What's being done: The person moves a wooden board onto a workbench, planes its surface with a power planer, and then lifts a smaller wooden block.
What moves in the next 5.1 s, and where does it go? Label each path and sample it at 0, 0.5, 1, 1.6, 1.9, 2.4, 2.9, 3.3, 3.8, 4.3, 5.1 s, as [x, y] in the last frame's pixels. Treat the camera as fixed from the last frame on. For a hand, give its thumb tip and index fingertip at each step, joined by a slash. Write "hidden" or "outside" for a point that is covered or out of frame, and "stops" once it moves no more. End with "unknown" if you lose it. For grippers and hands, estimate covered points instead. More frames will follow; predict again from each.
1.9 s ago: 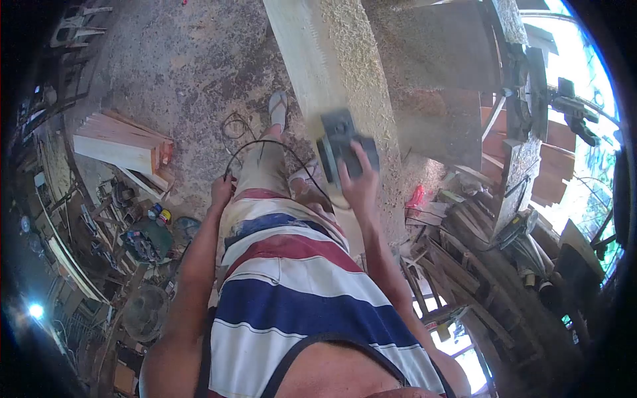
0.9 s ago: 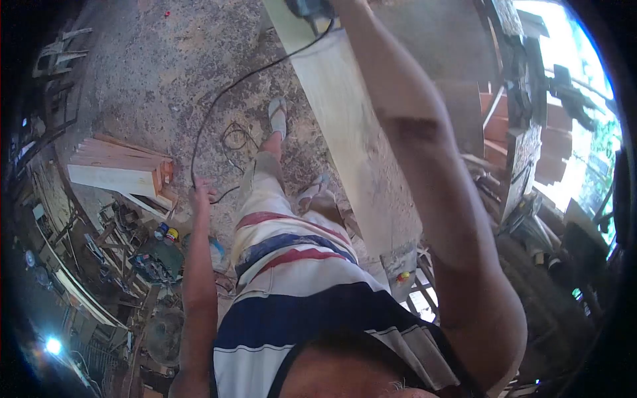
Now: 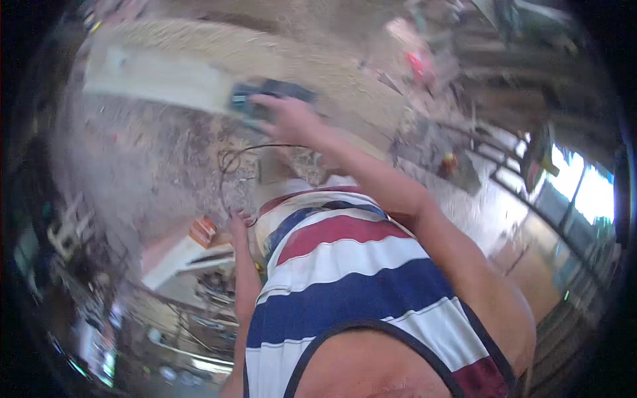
grey-green electric planer: [267, 101] [335, 110] [389, 129] [369, 110] [418, 135] [330, 74] [415, 113] [347, 76] [187, 35] [253, 44] [374, 87]
black power cord: [261, 146] [282, 147] [325, 161] [263, 189] [355, 182] [321, 162] [378, 194] [356, 175] [269, 122] [296, 138] [338, 164]
left hand: [232, 209]/[242, 209] [231, 209]/[236, 209] [284, 217]/[283, 217] [241, 234]/[242, 226] [283, 223]/[276, 215] [250, 245]/[245, 235] [292, 221]/[292, 211] [275, 229]/[275, 217] [262, 222]/[263, 215] unknown
right hand: [260, 127]/[256, 102] [324, 132]/[318, 108] [389, 146]/[385, 125] [363, 121]/[355, 99] [425, 146]/[423, 128] [328, 70]/[322, 55] [425, 121]/[420, 104] [350, 76]/[341, 58] [170, 26]/[171, 21] unknown

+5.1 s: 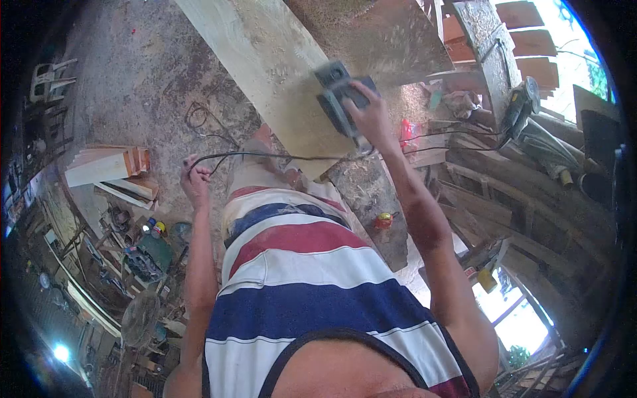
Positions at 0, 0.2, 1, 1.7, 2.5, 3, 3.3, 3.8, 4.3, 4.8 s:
grey-green electric planer: [344, 97] [315, 49] [334, 125] [335, 182] [308, 110] [341, 151] [323, 111] [367, 151] [334, 71] [373, 160]
black power cord: [274, 155] [260, 137] [278, 174] [271, 200] [242, 180] [268, 177] [251, 168] [284, 188] [272, 163] [301, 197]
left hand: [191, 162]/[198, 156] [181, 178]/[186, 171] [207, 196]/[213, 192] [211, 223]/[216, 226] [187, 215]/[191, 208] [198, 187]/[204, 182] [188, 176]/[196, 170] [209, 182]/[215, 184] [197, 180]/[205, 174] [214, 199]/[219, 194]
right hand: [347, 101]/[351, 84] [315, 44]/[319, 30] [337, 131]/[342, 114] [333, 193]/[339, 173] [292, 115]/[297, 93] [336, 168]/[340, 148] [309, 117]/[317, 97] [368, 164]/[374, 146] [323, 61]/[329, 45] [376, 168]/[382, 151]

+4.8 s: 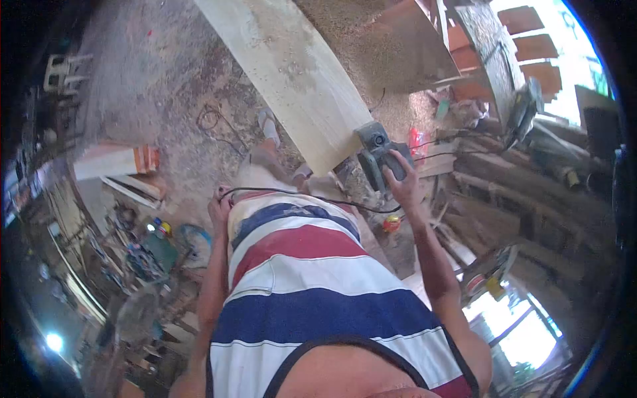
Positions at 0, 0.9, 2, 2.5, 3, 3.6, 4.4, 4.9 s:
grey-green electric planer: [381, 155] [358, 160] outside outside [277, 62] outside outside outside
black power cord: [309, 195] [274, 192] [245, 75] [203, 30] [230, 119] [220, 72] [202, 16] [180, 61]
left hand: [222, 193]/[226, 188] [211, 197]/[217, 193] [173, 103]/[183, 107] [146, 94]/[157, 96] [167, 122]/[170, 126] [167, 93]/[173, 104] [154, 72]/[163, 84] [139, 61]/[140, 64]
right hand: [384, 164]/[390, 146] [359, 171]/[364, 152] outside outside [279, 74]/[286, 56] outside outside outside

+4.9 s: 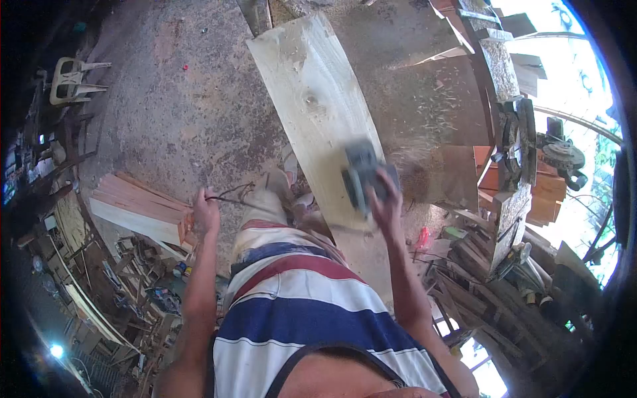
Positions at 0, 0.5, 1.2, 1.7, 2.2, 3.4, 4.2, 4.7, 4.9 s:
grey-green electric planer: [367, 175] [367, 155] [331, 32] [346, 69] [383, 174] [344, 176] [287, 27] [335, 182] [323, 157]
black power cord: [269, 211] [294, 224] [293, 148] [297, 170] [329, 227] [281, 221] [286, 143] [282, 222] [284, 220]
left hand: [212, 191]/[211, 190] [222, 175]/[225, 166] [221, 169]/[225, 164] [207, 159]/[208, 151] [310, 150]/[304, 123] [234, 173]/[237, 175] [214, 177]/[221, 172] [218, 197]/[225, 196] [224, 191]/[231, 193]
right hand: [369, 187]/[377, 170] [368, 161]/[376, 145] [324, 16]/[333, 9] [340, 64]/[349, 50] [383, 184]/[391, 167] [343, 191]/[351, 171] [278, 7]/[290, 1] [334, 190]/[339, 169] [323, 172]/[331, 151]

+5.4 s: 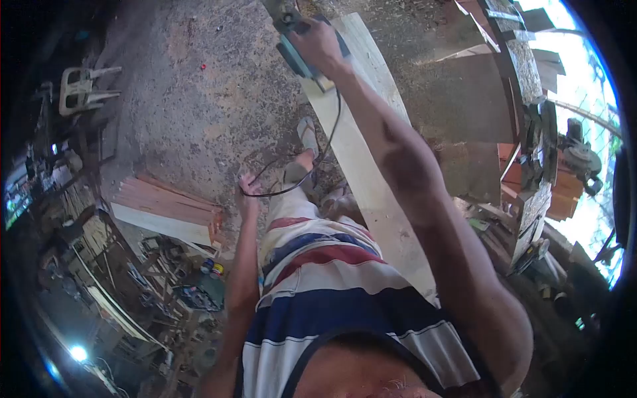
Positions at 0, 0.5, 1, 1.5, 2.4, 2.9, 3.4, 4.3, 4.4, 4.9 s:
grey-green electric planer: [309, 45] [364, 160] [326, 98] [289, 40] [294, 36] [363, 145] [323, 42] [389, 137] [378, 108] [342, 33]
black power cord: [314, 169] [304, 205] [286, 203] [292, 148] [317, 147] [323, 201] [313, 151] [362, 222] [361, 217] [382, 184]
left hand: [240, 177]/[249, 173] [243, 214]/[246, 212] [241, 184]/[248, 182] [231, 188]/[239, 183] [244, 188]/[253, 185] [248, 191]/[255, 190] [242, 182]/[247, 176] [338, 159]/[334, 132] stops
right hand: [290, 33]/[297, 22] [359, 173]/[364, 151] [315, 108]/[322, 85] [273, 37]/[283, 25] [289, 26]/[294, 19] [363, 152]/[367, 132] [309, 28]/[320, 21] [389, 142]/[394, 124] [379, 108]/[383, 93] [333, 12]/[340, 5]

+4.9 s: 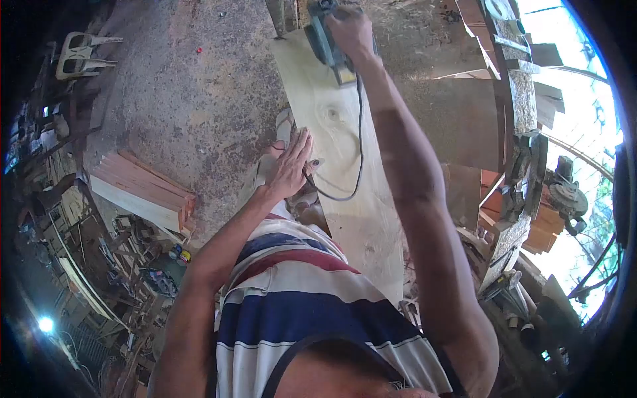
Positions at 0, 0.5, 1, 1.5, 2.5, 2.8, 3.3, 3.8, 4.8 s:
grey-green electric planer: [333, 36] [382, 162] [390, 151] [358, 30] [381, 313] [377, 312] [371, 311] [370, 313] [354, 285]
black power cord: [350, 197] [336, 227] [342, 224] [367, 181] [348, 310] [343, 310] [323, 302] [304, 292] [305, 281]
left hand: [312, 163]/[309, 136] [325, 154]/[322, 126] [317, 151]/[325, 125] [317, 151]/[325, 126] [350, 260]/[367, 246] [347, 260]/[364, 250] [273, 276]/[277, 270] [244, 286]/[245, 282] [268, 297]/[270, 294]
right hand: [327, 12]/[337, 7] [381, 172]/[389, 154] [387, 160]/[396, 141] [347, 9]/[347, 6] [383, 315]/[391, 303] [380, 313]/[388, 302] [378, 311]/[386, 301] [368, 316]/[379, 306] [347, 290]/[356, 277]

